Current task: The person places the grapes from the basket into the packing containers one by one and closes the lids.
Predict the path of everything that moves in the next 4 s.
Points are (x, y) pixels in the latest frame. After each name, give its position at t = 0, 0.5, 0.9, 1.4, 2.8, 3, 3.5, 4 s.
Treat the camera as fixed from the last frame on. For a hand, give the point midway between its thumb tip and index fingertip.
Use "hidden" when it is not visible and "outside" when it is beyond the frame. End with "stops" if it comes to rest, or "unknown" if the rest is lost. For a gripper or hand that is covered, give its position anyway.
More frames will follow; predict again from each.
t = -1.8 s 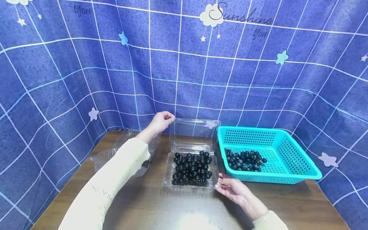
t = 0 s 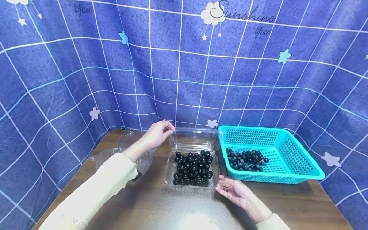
clear plastic clamshell container with grapes: (193, 159) (193, 160) (193, 161) (193, 163) (194, 167) stops
left hand: (169, 131) (168, 136) (168, 140) (167, 146) (167, 167) (167, 169) (167, 174) (166, 177)

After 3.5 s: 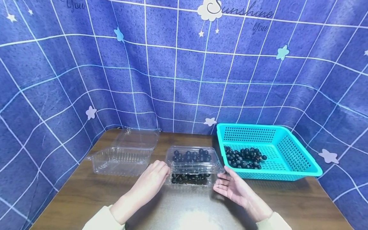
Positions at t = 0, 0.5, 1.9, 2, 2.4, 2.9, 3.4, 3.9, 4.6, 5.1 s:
left hand: (165, 174) (164, 177) (161, 172) (160, 171) (160, 174) (162, 181) stops
right hand: (218, 172) (216, 173) (213, 179) (213, 179) (213, 179) (213, 181) stops

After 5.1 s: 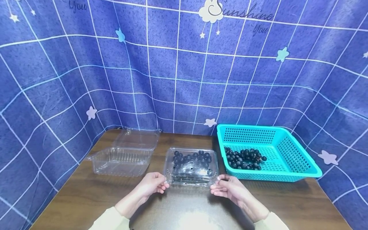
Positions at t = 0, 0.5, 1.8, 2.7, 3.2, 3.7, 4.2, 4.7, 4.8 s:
left hand: (162, 181) (162, 180) (160, 175) (179, 174) (188, 174) (189, 179) (189, 179) (189, 175) (189, 174)
right hand: (212, 183) (212, 182) (218, 180) (234, 172) stops

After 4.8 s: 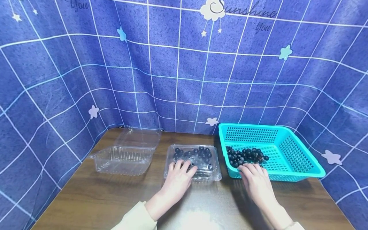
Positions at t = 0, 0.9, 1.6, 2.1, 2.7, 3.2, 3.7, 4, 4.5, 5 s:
clear plastic clamshell container with grapes: (193, 163) (192, 157) (192, 153) (193, 150) (193, 147) (193, 144) (193, 142) stops
left hand: (190, 173) (189, 167) (189, 161) (189, 158) (189, 154) (190, 151) (190, 148) stops

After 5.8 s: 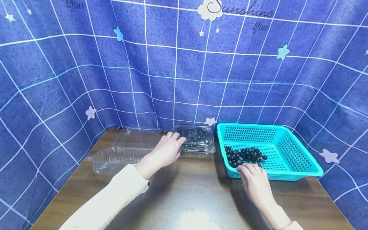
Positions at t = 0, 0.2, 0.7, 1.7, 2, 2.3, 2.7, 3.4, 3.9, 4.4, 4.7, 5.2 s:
empty clear plastic clamshell container: (124, 152) (124, 152) (124, 152) (124, 152) (124, 152) (124, 152) (124, 152) (125, 157) (126, 159) (126, 160) (128, 160) (131, 159)
left hand: (178, 146) (174, 145) (165, 142) (139, 142) (130, 141) (121, 142) (114, 142) (102, 148) (97, 154) (97, 158) (98, 158) (103, 162)
right hand: (235, 170) (234, 170) (235, 170) (234, 170) (235, 170) (235, 170) (235, 169) (236, 168) (241, 160) (239, 157) (236, 159) (230, 160)

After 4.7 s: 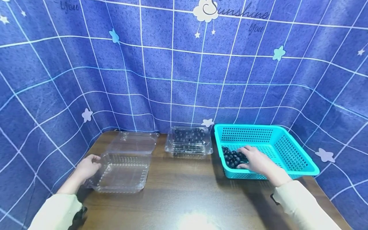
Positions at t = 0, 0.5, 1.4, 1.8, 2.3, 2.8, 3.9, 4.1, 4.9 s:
empty clear plastic clamshell container: (125, 162) (128, 162) (130, 162) (130, 162) (129, 160) (128, 155) (138, 152) (142, 150) (160, 152)
bunch of dark grapes: (233, 158) (233, 159) (232, 160) (231, 160) (232, 160) (235, 161) (240, 153) (239, 149) (239, 134)
left hand: (95, 161) (99, 165) (102, 166) (102, 165) (100, 160) (98, 156) (107, 149) (110, 148) (127, 147)
right hand: (233, 159) (227, 161) (223, 158) (221, 152) (222, 152) (232, 163) (238, 151) (239, 147) (237, 134)

